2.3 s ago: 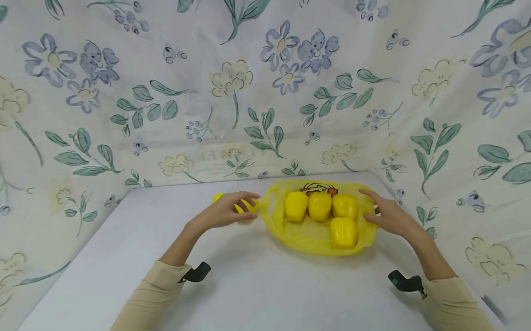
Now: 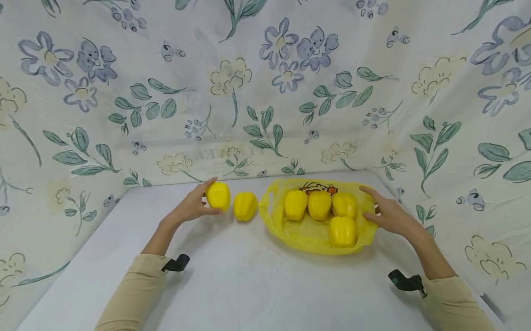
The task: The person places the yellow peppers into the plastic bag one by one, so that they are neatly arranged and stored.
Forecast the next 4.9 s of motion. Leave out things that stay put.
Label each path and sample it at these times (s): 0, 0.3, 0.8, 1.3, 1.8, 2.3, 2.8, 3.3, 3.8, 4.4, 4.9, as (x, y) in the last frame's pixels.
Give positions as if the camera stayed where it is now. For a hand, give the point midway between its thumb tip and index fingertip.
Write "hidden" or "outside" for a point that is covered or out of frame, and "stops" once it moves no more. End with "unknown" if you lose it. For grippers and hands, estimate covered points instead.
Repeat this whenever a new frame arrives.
yellow bell pepper: (218, 196) (221, 190) (236, 186) (268, 194) (293, 202) (309, 215) (315, 224) (317, 230) stops
left hand: (214, 195) (218, 189) (233, 187) (265, 195) (289, 202) (306, 215) (312, 221) (311, 223) (282, 207) (238, 195) (234, 200)

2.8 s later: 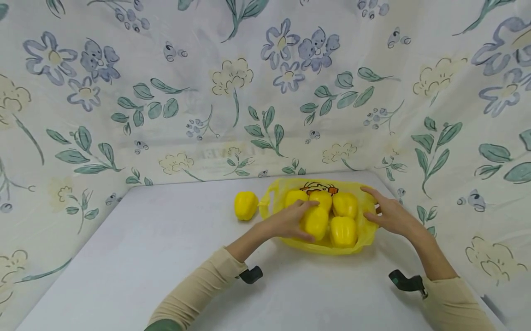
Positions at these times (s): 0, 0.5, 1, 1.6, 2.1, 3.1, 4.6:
yellow bell pepper: (246, 206) (246, 206) (246, 206) (246, 206) (246, 206) (245, 205) (245, 191)
left hand: (312, 221) (311, 223) (283, 207) (239, 194) (235, 200) (239, 205) (242, 192)

